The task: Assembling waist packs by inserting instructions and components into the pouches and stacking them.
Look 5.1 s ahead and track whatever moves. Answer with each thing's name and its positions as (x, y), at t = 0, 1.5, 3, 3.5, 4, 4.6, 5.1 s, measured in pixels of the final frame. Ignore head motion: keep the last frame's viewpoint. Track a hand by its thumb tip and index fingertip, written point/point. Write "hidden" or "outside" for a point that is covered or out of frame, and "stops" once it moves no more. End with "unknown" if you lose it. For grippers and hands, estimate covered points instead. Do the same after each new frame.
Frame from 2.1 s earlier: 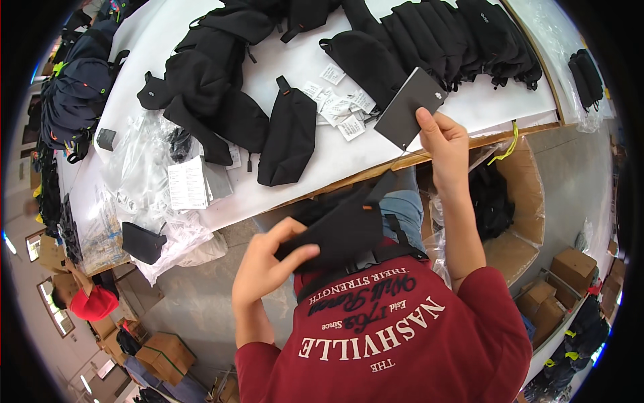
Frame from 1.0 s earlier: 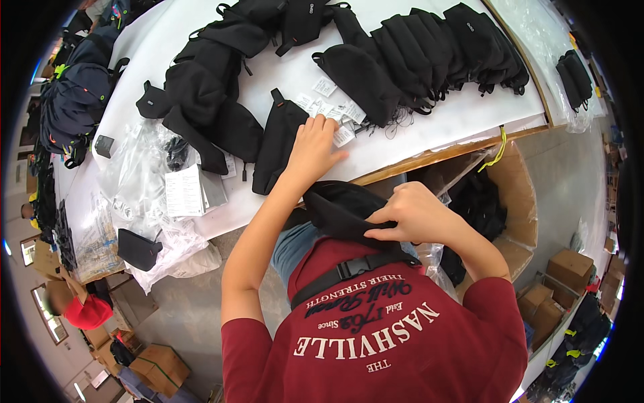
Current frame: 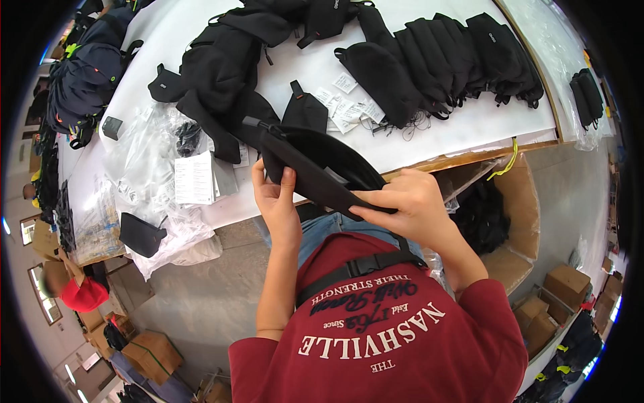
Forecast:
black zip pouch: (322, 171) (334, 192) (329, 191) (333, 197) (501, 35) (495, 32) (495, 32)
left hand: (281, 167)/(278, 153) (341, 201)/(338, 181) (292, 204)/(265, 167) (289, 207)/(282, 193) (236, 195)/(241, 177) (220, 179)/(207, 171) (191, 181)/(169, 180)
right hand: (361, 209)/(358, 195) (363, 145)/(368, 135) (371, 204)/(358, 163) (373, 192)/(372, 175) (504, 65)/(511, 61) (416, 134)/(420, 129) (429, 129)/(433, 127)

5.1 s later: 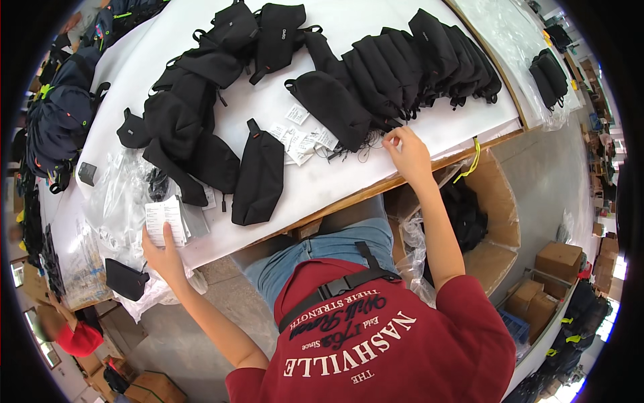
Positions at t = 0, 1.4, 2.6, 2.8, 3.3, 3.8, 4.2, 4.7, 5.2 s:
black zip pouch: (259, 177) (259, 177) (259, 177) (269, 176) (263, 227) (286, 265) (286, 268) (283, 268) (271, 253)
gray instruction booklet tag: (165, 222) (266, 226) (292, 222) (316, 224) (315, 194) hidden hidden hidden hidden
black tag string: (382, 141) (291, 201) (303, 206) hidden hidden hidden hidden hidden hidden
left hand: (165, 224)/(145, 225) (283, 217)/(279, 213) (277, 170)/(276, 172) (266, 131)/(253, 135) (278, 187)/(271, 181) (270, 261)/(269, 276) (254, 279)/(249, 278) (252, 286)/(249, 287) (242, 279)/(245, 277)
right hand: (386, 144)/(390, 142) (298, 204)/(295, 177) (310, 218)/(314, 220) (332, 208)/(336, 212) (317, 160)/(318, 162) (271, 237)/(274, 232) (255, 247)/(256, 244) (262, 266)/(265, 263) (246, 237)/(240, 226)

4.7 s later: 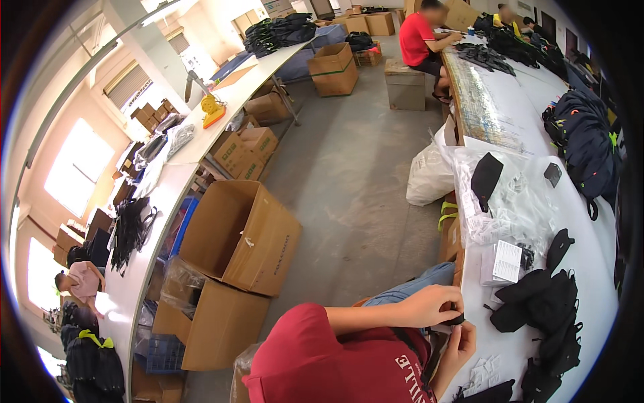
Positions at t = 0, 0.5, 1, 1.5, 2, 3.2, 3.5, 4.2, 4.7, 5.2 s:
black zip pouch: (439, 332) (448, 326) (456, 321) (456, 321) (456, 321) (456, 321) (456, 321) (411, 334) (419, 324) (418, 335)
gray instruction booklet tag: hidden hidden (480, 336) (462, 349) (461, 351) (452, 352) (451, 355) (449, 362) (463, 369) (461, 378)
black tag string: hidden hidden hidden (452, 355) (451, 354) (440, 354) (433, 355) (455, 368) (471, 377) (467, 389)
left hand: (456, 318)/(454, 314) (469, 322)/(466, 321) (472, 341)/(470, 339) (452, 352)/(451, 350) (451, 350)/(453, 348) (445, 351)/(448, 345) (432, 356)/(440, 348) (430, 337)/(435, 348) (430, 314)/(438, 310) (428, 325)/(435, 322)
right hand: (454, 325)/(454, 327) (475, 326)/(483, 327) (469, 347)/(467, 351) (452, 357)/(449, 361) (452, 355)/(450, 357) (442, 356)/(439, 359) (435, 356)/(433, 360) (466, 370)/(457, 370) (478, 394)/(469, 391) (477, 402)/(467, 399)

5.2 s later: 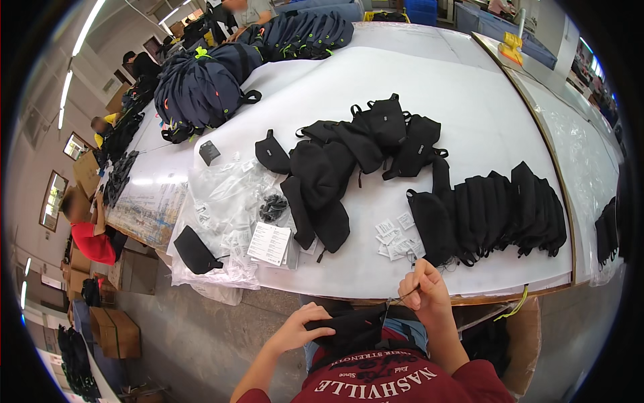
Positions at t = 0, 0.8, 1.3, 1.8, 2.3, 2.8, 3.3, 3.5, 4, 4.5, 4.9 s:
black zip pouch: (352, 327) (338, 301) (329, 306) (379, 336) (372, 322) (372, 313) (373, 315) (388, 306) (394, 292) (374, 291) (369, 288)
gray instruction booklet tag: (386, 310) (370, 321) (422, 289) (419, 267) (412, 270) hidden hidden hidden hidden hidden hidden
small white sachet: hidden hidden hidden hidden hidden (382, 226) (382, 226) (381, 224) (381, 251) hidden hidden
black tag string: (402, 296) (355, 291) (376, 286) (416, 304) hidden hidden hidden hidden hidden hidden hidden
left hand: (333, 334)/(331, 325) (313, 307)/(309, 302) (308, 311)/(305, 308) (348, 348)/(346, 339) (344, 337)/(342, 328) (361, 342)/(361, 334) (385, 230)/(379, 222) (382, 227)/(377, 217) (382, 254)/(378, 246) (344, 265)/(345, 251) (369, 289)/(374, 273)
right hand: (422, 278)/(419, 286) (367, 303)/(360, 304) (422, 295)/(423, 294) (425, 257)/(415, 274) (417, 261)/(410, 278) (370, 331)/(385, 328) (383, 345)/(402, 338) (397, 333)/(418, 329) (405, 314)/(424, 314) (391, 305)/(405, 301) (380, 297)/(397, 299)

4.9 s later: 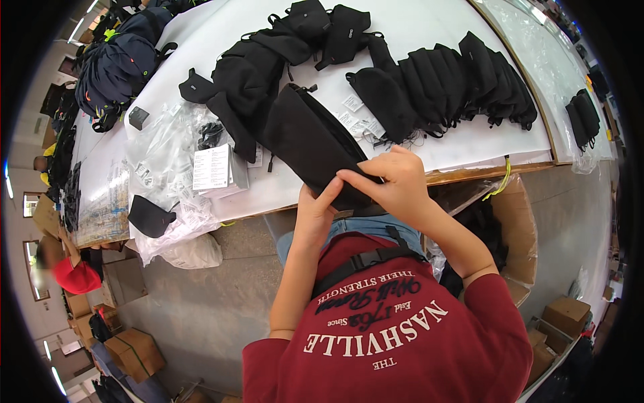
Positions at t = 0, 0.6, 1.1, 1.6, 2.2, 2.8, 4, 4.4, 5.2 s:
black zip pouch: (317, 146) (289, 163) (328, 175) (296, 172) (328, 176) (347, 181) (468, 57) stops
black zip pouch: (386, 103) (386, 103) (386, 103) (386, 103) (386, 103) (386, 103) (386, 103) (385, 97) (405, 95)
black zip pouch: (381, 54) (381, 54) (381, 54) (381, 54) (381, 54) (381, 54) (381, 54) (381, 54) (321, 60)
left hand: (331, 177)/(333, 161) (292, 177)/(295, 159) (331, 189)/(329, 174) (291, 175)/(301, 166) (303, 180)/(310, 166) (310, 205)/(303, 173) (299, 183)/(305, 180) (338, 137)/(342, 137) (310, 56)/(311, 50)
right hand: (346, 179)/(367, 178) (339, 190)/(344, 186) (346, 134)/(346, 123) (341, 212)/(338, 205) (355, 203)/(336, 176) (383, 178)/(375, 164) (389, 107)/(381, 91) (390, 114)/(396, 83) (430, 106)/(420, 102)

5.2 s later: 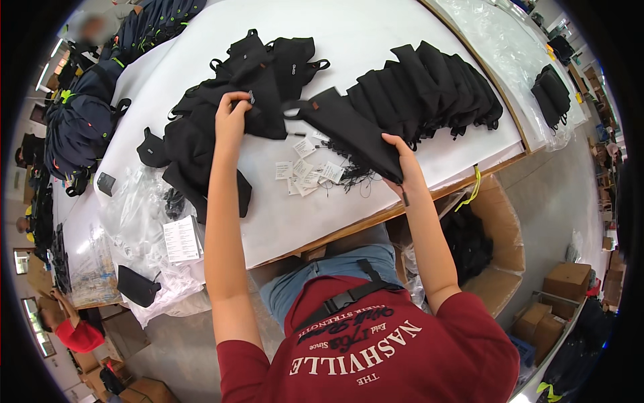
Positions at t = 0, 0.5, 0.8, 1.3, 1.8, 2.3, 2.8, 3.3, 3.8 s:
black zip pouch: (352, 134) (279, 171) stops
black zip pouch: (262, 106) (245, 138) stops
gray instruction booklet tag: (181, 240) (181, 240) (181, 240) (181, 240) (181, 240) (181, 240) (181, 240) (177, 239) (180, 261)
black tag string: hidden hidden hidden hidden hidden (354, 162) (354, 146) (350, 115) hidden
bundle of black tag strings: (354, 169) (354, 169) (338, 147) (337, 157) (333, 164) (327, 165) stops
pile of white sachets: (310, 170) (310, 170) (324, 147) (322, 138) (319, 138) (323, 136) stops
row of stacked black pouches: (413, 95) (405, 97) (408, 91) (422, 90) (438, 85) (432, 90) stops
left hand: (250, 104)/(250, 98) (275, 148)/(279, 142) (366, 176)/(373, 161) (338, 173)/(337, 165) (324, 174)/(324, 166) (319, 220)/(325, 207) (181, 244)/(166, 237) (174, 233)/(154, 233) (177, 254)/(174, 253)
right hand: (383, 136)/(372, 130) (352, 113)/(349, 101) (355, 120)/(350, 116) (382, 114)/(378, 111) (395, 106)/(391, 104) (360, 160)/(361, 151) (368, 133)/(372, 133) (352, 93)/(346, 73) (320, 190)/(308, 169)

